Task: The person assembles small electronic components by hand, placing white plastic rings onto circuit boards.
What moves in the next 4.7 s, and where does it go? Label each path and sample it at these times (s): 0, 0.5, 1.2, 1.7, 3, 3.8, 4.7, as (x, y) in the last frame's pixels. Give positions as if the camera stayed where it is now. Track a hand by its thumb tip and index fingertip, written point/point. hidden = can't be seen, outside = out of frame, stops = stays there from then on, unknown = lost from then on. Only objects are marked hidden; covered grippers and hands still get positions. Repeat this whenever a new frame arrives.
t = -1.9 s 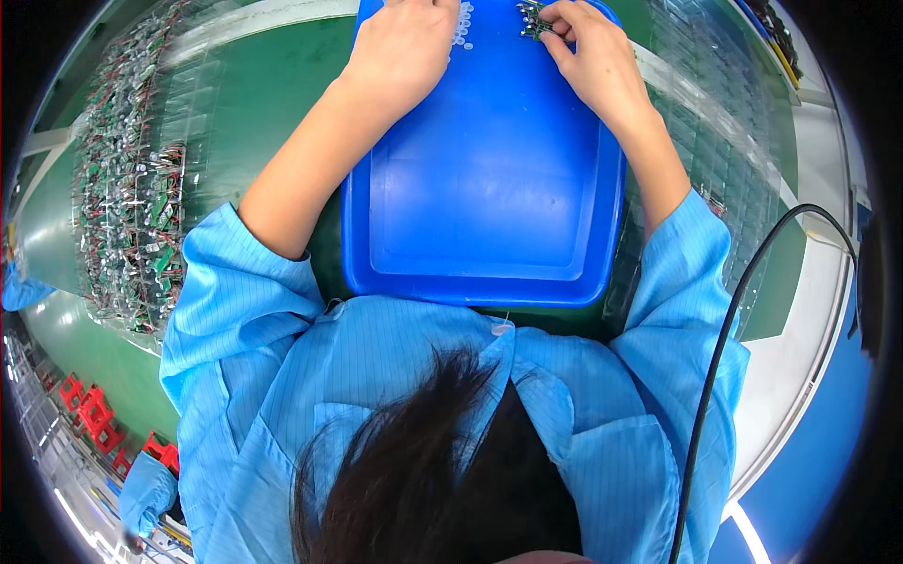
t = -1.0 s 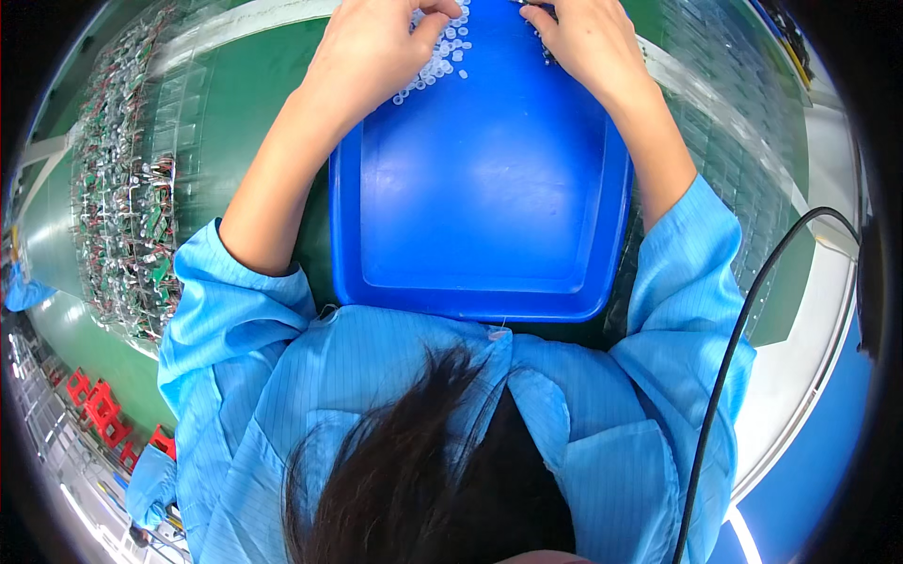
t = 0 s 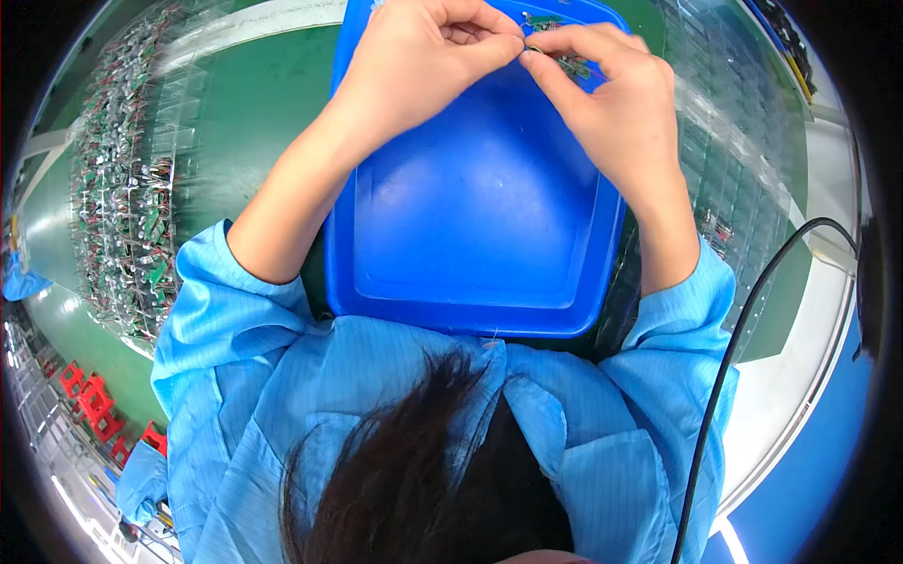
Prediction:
small green circuit board with wires: (547, 52) (576, 61) (575, 48) (576, 66) hidden (517, 160) (517, 160)
small white plastic ring: (521, 44) (544, 47) (537, 38) (541, 42) (506, 116) (485, 159) (485, 159)
left hand: (512, 47)/(518, 49) (527, 61)/(536, 54) (512, 47)/(526, 36) (520, 47)/(527, 37) (489, 55)/(493, 35) (506, 54)/(508, 55) (507, 49)/(513, 62)
right hand: (536, 54)/(540, 47) (557, 54)/(565, 47) (555, 49)/(562, 42) (557, 62)/(570, 64) (520, 122)/(524, 113) (569, 71)/(569, 37) (557, 71)/(540, 30)

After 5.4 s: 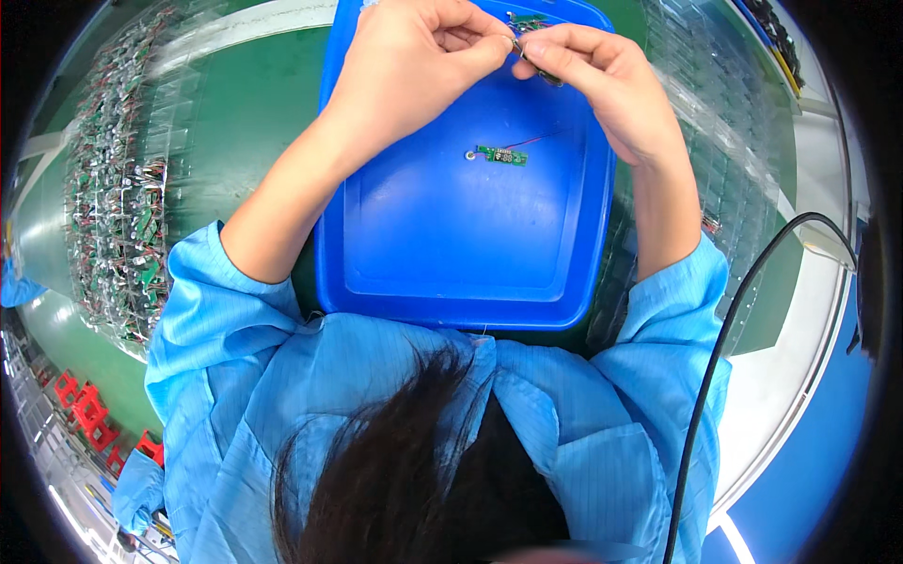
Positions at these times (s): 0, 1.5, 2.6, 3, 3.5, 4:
small green circuit board with wires: (543, 68) (561, 63) (529, 122) (521, 137) stops
small green circuit board with wires: hidden hidden (470, 42) (471, 42) (519, 40) (534, 56)
small white plastic ring: (515, 44) (523, 50) (498, 113) (487, 131) stops
left hand: (505, 48)/(508, 50) (503, 57)/(512, 45) (448, 48)/(445, 35) (450, 71)/(450, 65) (458, 31)/(463, 30) (492, 43)/(493, 49)
right hand: (535, 58)/(521, 48) (534, 59)/(546, 58) (511, 117)/(517, 110) (485, 41)/(480, 20) (520, 42)/(513, 37) (520, 57)/(521, 36)

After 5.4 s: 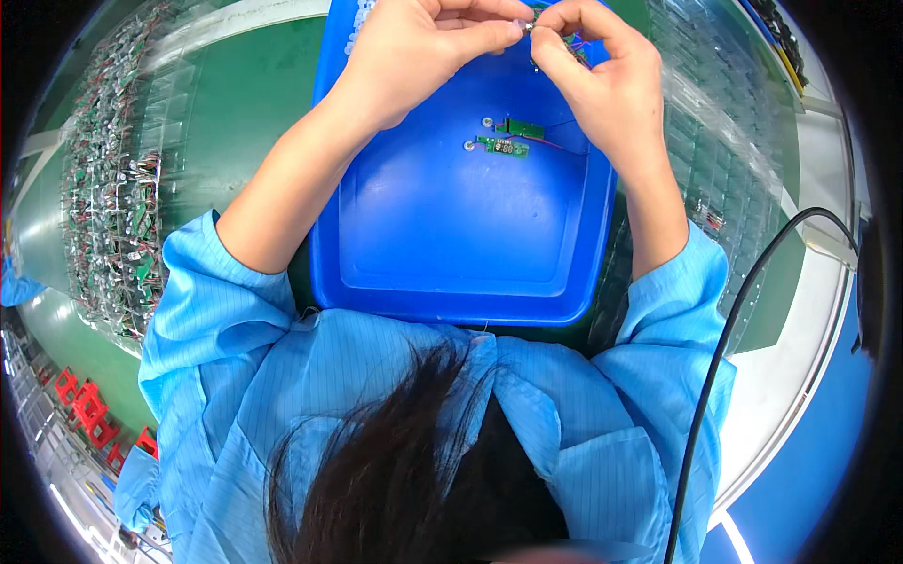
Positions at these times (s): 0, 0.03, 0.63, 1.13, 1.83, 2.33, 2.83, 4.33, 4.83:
small green circuit board with wires: (567, 42) (568, 44) (574, 50) (565, 51) hidden hidden (523, 130) stops
small green circuit board with wires: hidden hidden hidden hidden hidden hidden hidden (547, 21) (523, 30)
small white plastic ring: (521, 25) (523, 26) (528, 27) (529, 27) (518, 24) (510, 85) (486, 122) stops
small white plastic ring: hidden hidden hidden hidden hidden hidden hidden (515, 23) (496, 15)
left hand: (510, 44)/(525, 22) (508, 40)/(519, 21) (509, 37)/(521, 22) (512, 39)/(521, 25) (509, 42)/(521, 29) (450, 19)/outside (441, 83)/(437, 78) (500, 30)/(511, 33) (479, 24)/(486, 26)
right hand: (539, 36)/(550, 40) (538, 36)/(550, 40) (540, 37)/(554, 39) (536, 39)/(544, 36) (533, 35)/(534, 23) (527, 90)/(531, 81) (560, 68)/(544, 40) (535, 25)/(543, 12) (521, 48)/(519, 33)

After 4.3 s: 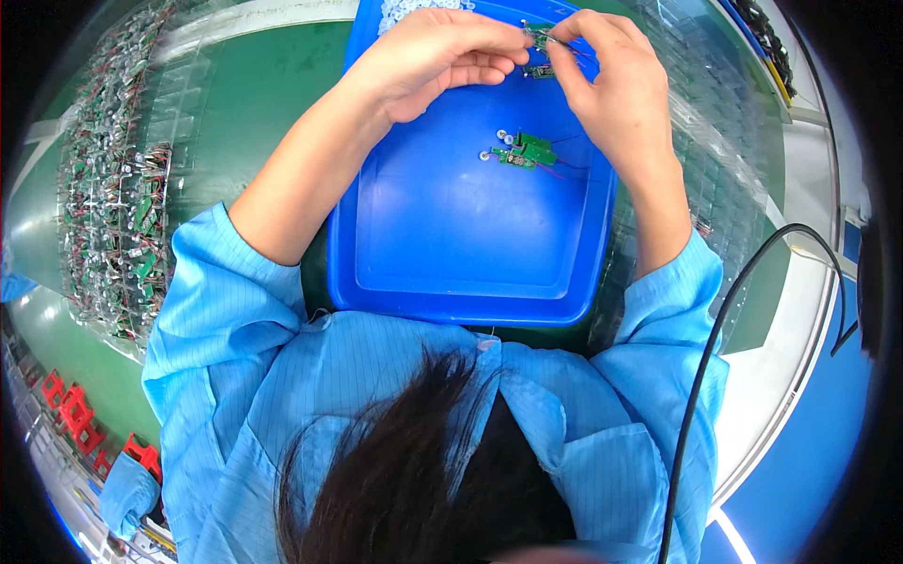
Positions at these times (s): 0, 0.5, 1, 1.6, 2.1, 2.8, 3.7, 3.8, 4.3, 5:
small green circuit board with wires: (562, 42) (545, 50) (555, 47) (568, 43) (572, 72) hidden (538, 140) stops
small green circuit board with wires: (540, 72) (540, 72) (540, 72) (540, 72) (540, 72) (540, 72) (542, 74) (545, 72) (560, 57) (576, 65)
small white plastic ring: (529, 41) (517, 33) (531, 57) (533, 40) (537, 43) (537, 43) (512, 130) stops
left hand: (518, 48)/(526, 51) (500, 41)/(505, 42) (518, 63)/(515, 55) (509, 44)/(521, 35) (526, 57)/(534, 41) (523, 46)/(519, 36) (413, 110)/(411, 102) (417, 109)/(420, 101) (519, 60)/(520, 59) (534, 63)/(530, 54)
right hand: (550, 45)/(558, 33) (538, 66)/(537, 52) (532, 67)/(532, 70) (547, 50)/(552, 59) (538, 54)/(552, 55) (545, 48)/(557, 36) (545, 75)/(540, 58) (545, 71)/(535, 51) (552, 67)/(549, 53) (555, 55)/(561, 54)

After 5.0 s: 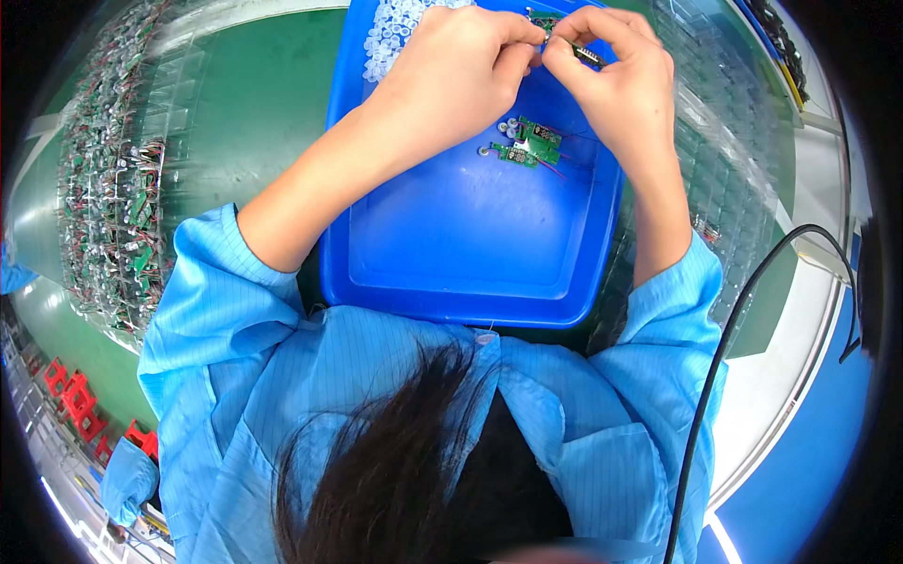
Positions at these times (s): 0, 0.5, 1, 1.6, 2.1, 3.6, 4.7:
small green circuit board with wires: (580, 54) (557, 24) (568, 35) (583, 51) (589, 55) (541, 119) (541, 119)
small white plastic ring: (540, 45) (529, 21) (540, 30) (538, 29) (541, 27) (511, 110) (511, 110)
left hand: (536, 52)/(532, 42) (508, 23)/(526, 21) (516, 25)/(533, 27) (519, 39)/(540, 37) (526, 34)/(535, 23) (450, 72)/(447, 64) (491, 59)/(494, 54)

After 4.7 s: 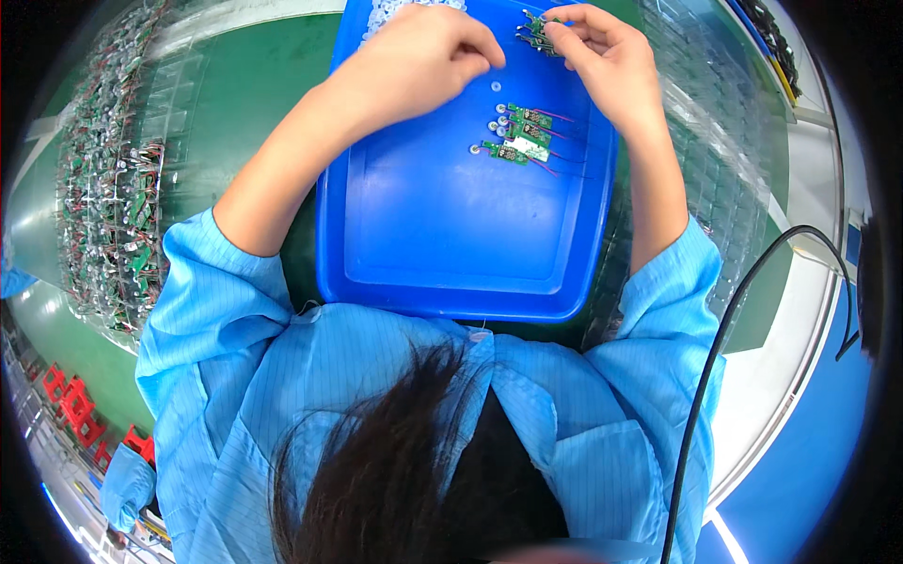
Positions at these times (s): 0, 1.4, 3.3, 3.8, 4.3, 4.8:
small green circuit board with wires: (552, 37) (548, 36) (568, 43) stops
small white plastic ring: (495, 86) (511, 34) (508, 29) (517, 27) stops
left hand: (481, 60)/(483, 56) (494, 38)/(498, 45) (501, 40)/(505, 27) (497, 32)/(505, 23) (498, 28)/(509, 19) (496, 24)/(506, 17)
right hand: (546, 32)/(542, 30) (529, 46)/(520, 22) (537, 38)/(547, 42) stops

